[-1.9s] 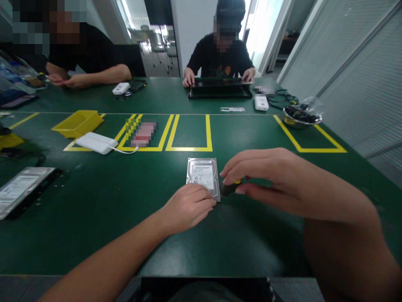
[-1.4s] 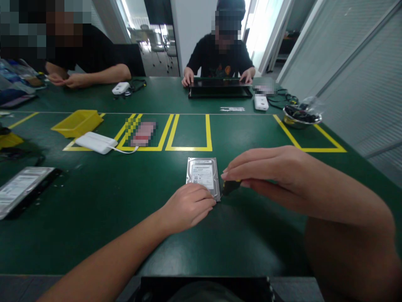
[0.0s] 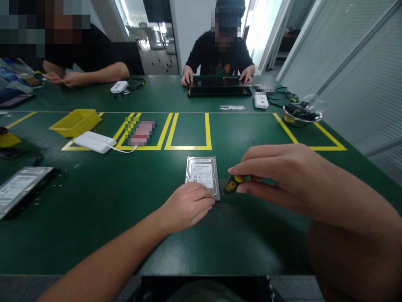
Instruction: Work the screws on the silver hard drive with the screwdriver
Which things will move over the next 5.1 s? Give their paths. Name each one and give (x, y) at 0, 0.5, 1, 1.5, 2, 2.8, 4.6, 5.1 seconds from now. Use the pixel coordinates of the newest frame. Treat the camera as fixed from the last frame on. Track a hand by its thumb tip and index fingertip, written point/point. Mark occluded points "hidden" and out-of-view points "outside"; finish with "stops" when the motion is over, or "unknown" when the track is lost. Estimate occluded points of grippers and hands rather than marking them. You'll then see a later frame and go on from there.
black and yellow screwdriver: (232, 185) (232, 179) (234, 176) (235, 182) (279, 154) (217, 138) hidden (194, 141)
right hand: (241, 186)/(233, 183) (219, 180)/(245, 185) (221, 178)/(252, 189) (233, 176)/(261, 192) (275, 173)/(300, 186) (224, 144)/(225, 140) unknown

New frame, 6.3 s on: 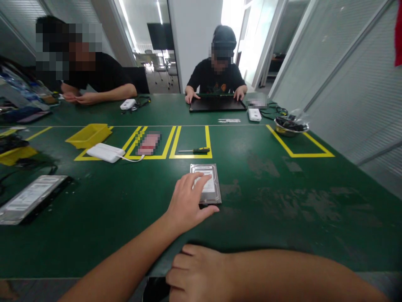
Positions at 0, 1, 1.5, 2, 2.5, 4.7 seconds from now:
silver hard drive: (205, 183) (210, 180) (208, 179) (199, 179) (147, 195) hidden
left hand: (215, 207)/(211, 180) (226, 188)/(215, 152) (219, 188)/(208, 155) (206, 191)/(197, 157) (155, 203)/(142, 169) unknown
right hand: outside/(182, 295) (178, 297)/(186, 289) (179, 295)/(184, 287) (179, 296)/(185, 288) (178, 294)/(187, 286) (175, 293)/(182, 281)

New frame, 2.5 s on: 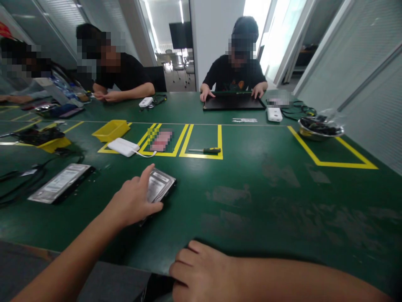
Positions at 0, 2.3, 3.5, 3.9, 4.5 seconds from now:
silver hard drive: (155, 191) hidden hidden (48, 189) (70, 176)
silver hard drive: (63, 182) (63, 182) hidden (88, 160) (99, 150)
right hand: (176, 297)/(186, 290) (173, 295)/(181, 284) (171, 289)/(177, 280) (169, 274)/(176, 269) (170, 275)/(176, 267)

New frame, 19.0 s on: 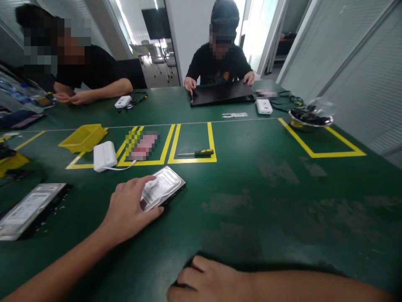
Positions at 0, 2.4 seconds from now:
silver hard drive: (159, 189) (194, 216)
right hand: outside/(176, 300) (190, 256)/(180, 228)

